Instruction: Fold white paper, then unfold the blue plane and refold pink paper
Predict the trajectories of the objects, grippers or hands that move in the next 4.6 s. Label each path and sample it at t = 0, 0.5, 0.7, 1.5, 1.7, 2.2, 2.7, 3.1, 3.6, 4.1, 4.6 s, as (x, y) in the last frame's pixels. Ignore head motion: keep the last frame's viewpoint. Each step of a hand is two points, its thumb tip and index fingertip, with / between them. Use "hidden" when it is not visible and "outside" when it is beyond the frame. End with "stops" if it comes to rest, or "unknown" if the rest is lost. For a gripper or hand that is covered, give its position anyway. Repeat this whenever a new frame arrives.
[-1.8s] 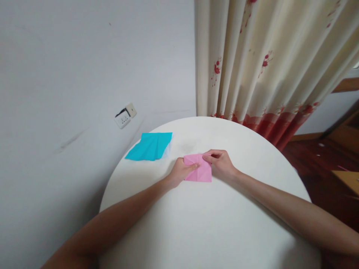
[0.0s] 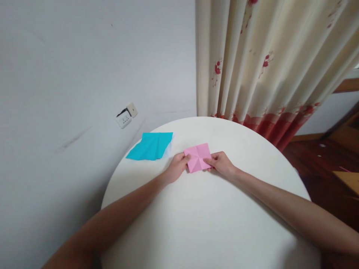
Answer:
pink origami paper: (198, 158) (197, 160) (197, 158) (201, 164) (202, 167) (198, 167) (195, 163) (200, 156) stops
left hand: (190, 153)/(196, 156) (189, 150)/(192, 155) (193, 155)/(195, 158) (196, 157)/(191, 168) (198, 159)/(194, 168) (197, 158)/(195, 164) (193, 154)/(193, 159) (197, 159)/(188, 143) (196, 161)/(195, 150) (197, 166)/(197, 151) (192, 156)/(196, 152)
right hand: (203, 158)/(206, 168) (201, 161)/(205, 170) (202, 159)/(206, 169) (205, 154)/(205, 158) (204, 156)/(205, 161) (203, 156)/(203, 161) (206, 152)/(203, 153) (207, 153)/(209, 155) (207, 155)/(208, 143) (209, 157)/(205, 154) (208, 152)/(204, 152)

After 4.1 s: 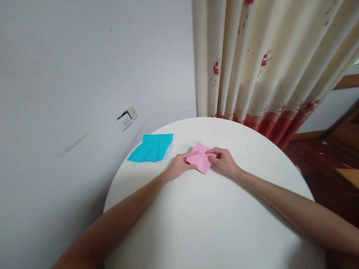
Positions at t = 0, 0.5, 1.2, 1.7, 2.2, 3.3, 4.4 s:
pink origami paper: (201, 158) (200, 157) (199, 160) (201, 167) (204, 167) (203, 177) (200, 165)
left hand: (198, 167)/(197, 152) (193, 156)/(196, 153) (192, 154)/(193, 158) (196, 160)/(194, 150) (200, 163)/(200, 168) (203, 172)/(197, 178) (198, 161)/(197, 168)
right hand: (210, 157)/(206, 154) (209, 152)/(205, 152) (208, 155)/(210, 157) (203, 161)/(203, 158) (204, 159)/(204, 162) (200, 167)/(204, 171) (207, 160)/(216, 166)

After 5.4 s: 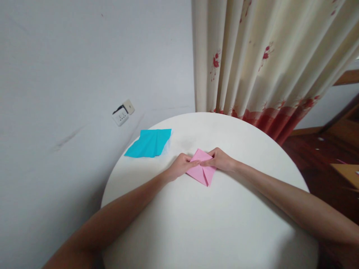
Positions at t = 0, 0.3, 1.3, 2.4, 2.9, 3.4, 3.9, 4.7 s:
pink origami paper: (201, 167) (206, 161) (202, 156) (204, 160) (202, 166) (202, 165) (202, 163) (200, 166)
left hand: (201, 162)/(193, 170) (198, 159)/(194, 166) (196, 158)/(195, 149) (200, 158)/(202, 162) (203, 164)/(197, 171) (203, 162)/(199, 170) (201, 161)/(197, 169) (202, 157)/(204, 166)
right hand: (201, 166)/(202, 167) (205, 160)/(207, 161) (205, 151)/(205, 143) (204, 151)/(210, 153) (202, 152)/(207, 161) (203, 151)/(202, 157) (202, 148)/(200, 158) (202, 152)/(195, 153)

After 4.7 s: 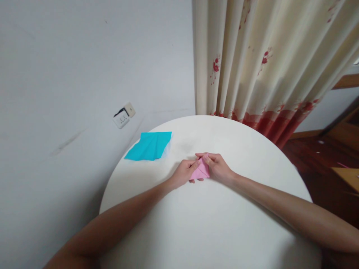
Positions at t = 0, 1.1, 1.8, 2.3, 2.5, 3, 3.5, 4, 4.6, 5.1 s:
pink origami paper: (201, 170) (196, 171) (195, 174) (196, 174) (196, 174) (195, 176) (196, 174) (196, 176) (198, 166) (207, 150)
left hand: (203, 161)/(205, 170) (194, 155)/(198, 158) (192, 154)/(201, 160) (193, 154)/(204, 158) (192, 154)/(203, 158) (192, 154)/(199, 156) (197, 162)/(205, 159) (192, 153)/(195, 154) (199, 161)/(195, 173) (200, 163)/(199, 171)
right hand: (203, 156)/(195, 156) (200, 166)/(199, 174) (199, 167)/(200, 177) (200, 167)/(204, 180) (199, 167)/(203, 180) (198, 167)/(201, 180) (199, 167)/(202, 180) (197, 170)/(207, 182) (200, 161)/(204, 174) (211, 148)/(212, 160)

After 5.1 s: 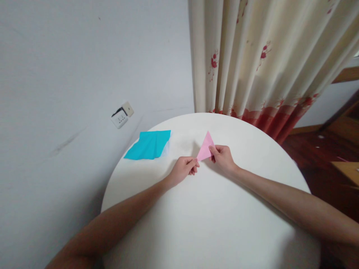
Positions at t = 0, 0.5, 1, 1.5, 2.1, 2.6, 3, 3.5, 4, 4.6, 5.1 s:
pink origami paper: (206, 147) (198, 158) (196, 160) (195, 159) (195, 158) (194, 154) (197, 152) (201, 156) (199, 161) (200, 163) (195, 165)
left hand: (199, 160)/(199, 168) (197, 156)/(197, 165) (196, 157)/(194, 165) (194, 155)/(193, 163) (194, 155)/(192, 163) (192, 154)/(193, 162) (195, 157)/(195, 166) (198, 161)/(203, 155) (199, 165)/(204, 158) (196, 160)/(196, 153) (195, 163)/(198, 166)
right hand: (210, 145)/(211, 157) (201, 154)/(205, 167) (199, 156)/(205, 168) (201, 155)/(207, 167) (200, 156)/(206, 166) (205, 151)/(207, 152) (198, 159)/(201, 163) (198, 160)/(207, 162) (199, 162)/(204, 167) (202, 164)/(205, 169) (200, 165)/(202, 171)

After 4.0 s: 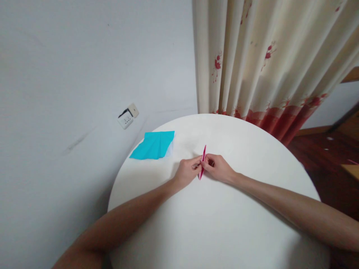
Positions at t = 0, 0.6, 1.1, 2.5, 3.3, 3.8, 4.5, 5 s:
left hand: (202, 165)/(207, 159) (200, 161)/(199, 154) (198, 164)/(201, 167) (196, 157)/(199, 148) (199, 158)/(195, 146) (199, 156)/(199, 153) stops
right hand: (202, 163)/(207, 168) (206, 165)/(209, 170) (203, 166)/(205, 172) (210, 158)/(203, 147) (206, 160)/(198, 155) (206, 157)/(202, 153) (203, 161)/(202, 147) (203, 162)/(206, 167)

